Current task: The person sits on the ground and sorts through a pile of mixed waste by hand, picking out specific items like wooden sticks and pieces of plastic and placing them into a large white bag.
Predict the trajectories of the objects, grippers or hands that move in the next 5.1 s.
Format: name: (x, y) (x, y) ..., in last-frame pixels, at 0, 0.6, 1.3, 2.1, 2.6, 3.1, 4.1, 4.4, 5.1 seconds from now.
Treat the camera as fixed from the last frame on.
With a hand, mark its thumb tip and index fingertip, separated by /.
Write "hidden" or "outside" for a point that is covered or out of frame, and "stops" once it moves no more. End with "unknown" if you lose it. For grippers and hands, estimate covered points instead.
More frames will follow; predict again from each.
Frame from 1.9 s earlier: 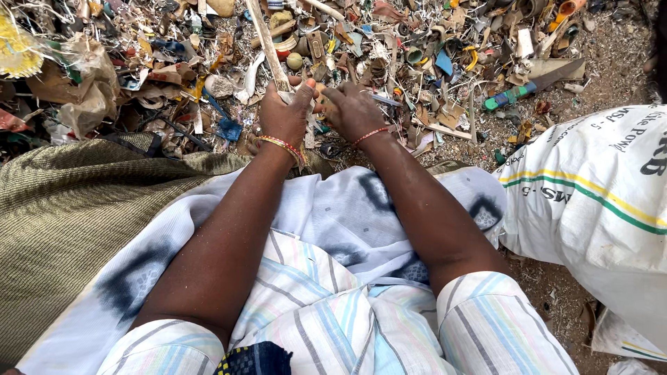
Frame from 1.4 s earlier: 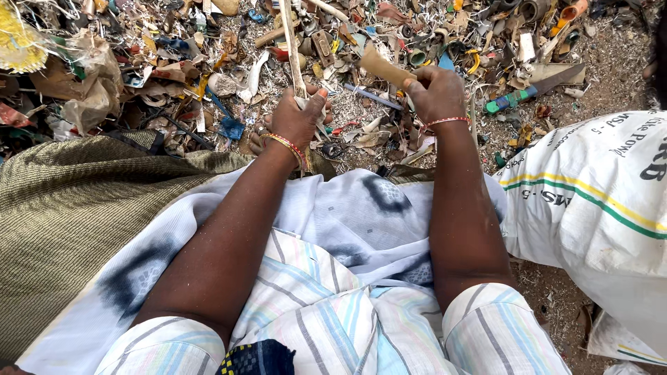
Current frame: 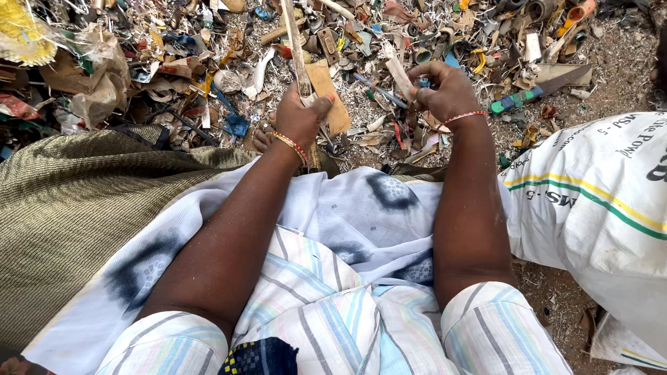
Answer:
flat tan rectangular piece: (327, 94) (324, 90) (322, 91) (313, 70) (313, 72) (315, 72) stops
short whitish strip: (400, 78) (324, 99) (324, 99) (316, 93) (317, 94) (317, 94) (311, 92) stops
left hand: (328, 98)/(314, 84) (329, 89)/(318, 81) (331, 90)/(319, 84) (326, 80)/(309, 74) (328, 85)/(311, 78) (329, 86)/(314, 78) (336, 88)/(319, 77) stops
right hand: (410, 92)/(408, 80) (366, 97)/(364, 81) (375, 81)/(376, 76) (349, 119)/(345, 116) (342, 147)/(348, 137) (360, 122)/(362, 114) (342, 95)/(336, 90) (420, 66)/(421, 61) (405, 78)/(410, 58)

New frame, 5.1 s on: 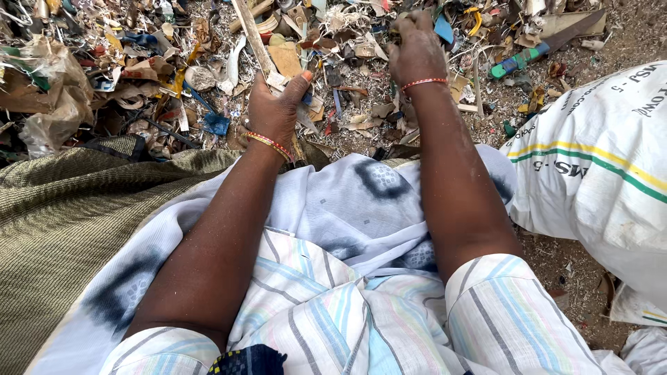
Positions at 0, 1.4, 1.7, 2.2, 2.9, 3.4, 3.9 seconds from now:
long wooden stick: (254, 37) (266, 37) (267, 34) (272, 40) (275, 38) (277, 45) (277, 48)
flat tan rectangular piece: (287, 60) (298, 60) (301, 62) (302, 65) (305, 68) stops
short whitish strip: (281, 85) (287, 84) (290, 84) (291, 86) stops
beige plastic scrap: hidden hidden hidden hidden (369, 72) (431, 30) (397, 39)
left hand: (307, 74)/(287, 66) (310, 78)/(300, 67) (312, 80)/(300, 66) (315, 83)/(301, 65) (318, 86)/(304, 68) stops
right hand: (385, 54)/(389, 31) (429, 117)/(437, 88) (411, 88)/(403, 71) (377, 90)/(380, 82) (363, 85)/(374, 72) (409, 40)/(410, 25) (370, 61)/(374, 51)

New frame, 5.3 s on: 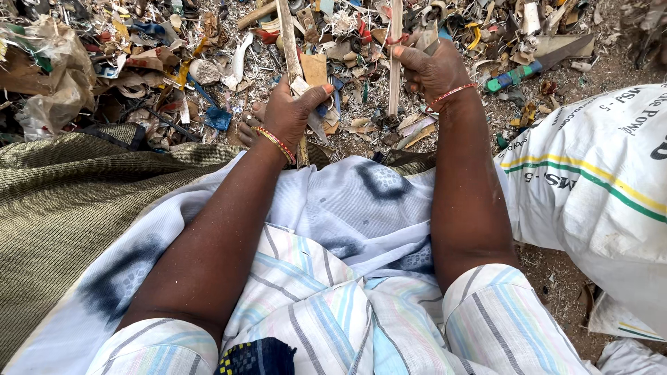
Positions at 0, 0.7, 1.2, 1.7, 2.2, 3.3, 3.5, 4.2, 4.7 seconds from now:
long wooden stick: (289, 42) (294, 49) (296, 49) (295, 50) (290, 45) (293, 50) (296, 55) (292, 53) (293, 49)
long pinkish-beige strip: (395, 57) (545, 58) (474, 109) (467, 44) (424, 32) (463, 87) (487, 69) (477, 62) (471, 58)
beige plastic scrap: (425, 42) (551, 66) hidden hidden hidden hidden hidden hidden hidden
curved tan plastic piece: hidden hidden hidden (413, 50) (401, 47) (448, 117) (467, 84) (446, 134) (456, 99)
pale lavender plastic strip: (416, 126) (416, 126) (416, 126) (416, 126) (416, 126) (425, 115) (441, 63) hidden hidden
tan wood shard: (420, 136) (420, 136) (420, 136) (420, 136) (420, 136) (420, 136) (420, 136) (421, 131) (434, 71)
right hand: (398, 49)/(395, 46) (567, 44)/(554, 38) (457, 102)/(464, 109) (440, 51)/(450, 48) (409, 46)/(428, 42) (440, 80)/(451, 90) (464, 38)/(469, 43) (425, 122)/(446, 123) (450, 61)/(459, 67)

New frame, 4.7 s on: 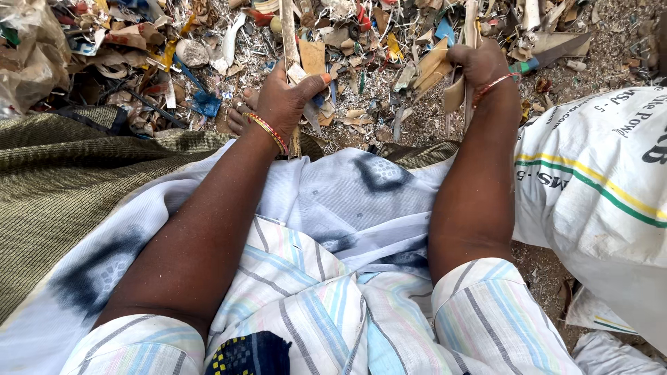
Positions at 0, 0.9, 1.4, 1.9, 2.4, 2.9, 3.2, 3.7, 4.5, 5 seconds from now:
long wooden stick: (290, 37) outside outside outside outside outside outside outside hidden hidden
flat tan rectangular piece: (313, 57) outside hidden hidden hidden hidden hidden hidden hidden hidden
short whitish strip: (299, 76) outside hidden hidden hidden hidden hidden hidden hidden hidden
long pinkish-beige strip: (470, 52) outside outside hidden hidden hidden hidden hidden hidden hidden
curved tan plastic piece: (453, 95) (617, 153) (660, 212) outside outside outside outside hidden hidden hidden
tan wood shard: (432, 66) outside outside outside hidden hidden hidden hidden hidden hidden
short flat tan stick: hidden hidden hidden hidden hidden hidden hidden hidden (478, 44) (290, 76)
left hand: (326, 78)/(308, 62) outside outside outside (355, 101)/(351, 77) (340, 110)/(340, 91) (350, 116)/(345, 95) (359, 129)/(354, 108) (333, 123)/(327, 101) (313, 75)/(328, 80)
right hand: (449, 56)/(457, 62) outside outside outside (489, 254)/(493, 245) (472, 215)/(478, 202) (456, 198)/(465, 185) (477, 186)/(482, 173) (472, 77)/(486, 50) (406, 75)/(409, 73)

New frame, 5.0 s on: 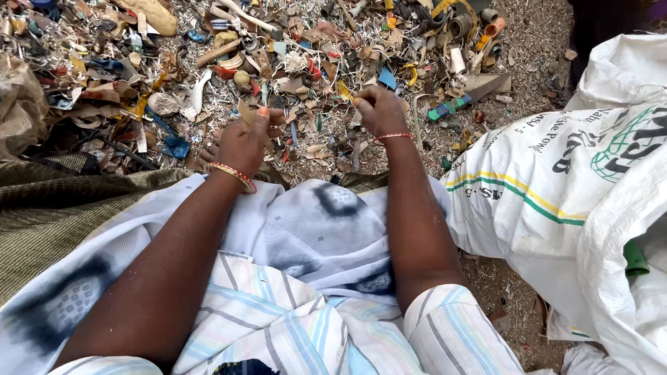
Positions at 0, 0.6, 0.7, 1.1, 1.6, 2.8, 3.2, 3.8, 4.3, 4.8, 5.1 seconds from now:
short flat tan stick: (247, 112) (265, 103) (267, 110) (266, 112) (264, 106) (259, 112) stops
left hand: (266, 111)/(282, 115) (277, 114)/(285, 122) (282, 117)/(286, 124) (283, 120)/(286, 122) (277, 121)/(285, 116) (269, 127)/(277, 122) (271, 124)/(280, 120) (274, 123)/(279, 120) (278, 122)/(283, 123) (284, 128)/(283, 125) (281, 127)/(281, 122)
right hand: (353, 107)/(357, 106) (343, 107)/(340, 98) (346, 109)/(348, 104) (382, 100)/(399, 107) (357, 138)/(360, 136) (344, 110)/(339, 87) (367, 118)/(364, 108) (325, 121)/(331, 97) (352, 109)/(351, 99) (357, 132)/(374, 136) (346, 115)/(356, 119)

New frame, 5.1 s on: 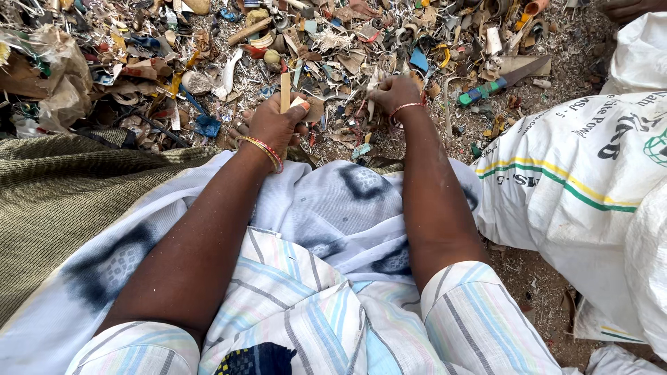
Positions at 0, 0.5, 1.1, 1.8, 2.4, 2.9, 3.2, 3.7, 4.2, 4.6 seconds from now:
short flat tan stick: (286, 92) (291, 90) (274, 85) (277, 91) (285, 91) (285, 94) (285, 91) (285, 94) (280, 94) (267, 86)
small pale pointed strip: (372, 92) (344, 106) (296, 104) (297, 110) (303, 112) (303, 114) (303, 112) (302, 115) hidden hidden
small cream plastic shard: hidden hidden hidden hidden hidden hidden hidden (362, 86) (294, 102) (281, 92)
left hand: (306, 105)/(305, 101) (305, 98)/(311, 92) (299, 91)/(292, 84) (300, 97)/(297, 96) (306, 99)/(304, 99) (305, 101)/(304, 101) (305, 101)/(302, 101) (304, 103)/(302, 101) (308, 101)/(302, 96) (294, 91)/(287, 85)
right hand: (370, 97)/(380, 101) (348, 103)/(350, 90) (345, 90)/(335, 82) (358, 79)/(356, 66) (378, 101)/(370, 91) (394, 85)/(388, 78) (357, 89)/(341, 80) (368, 80)/(366, 67) (320, 88)/(317, 81) (307, 119)/(292, 81)

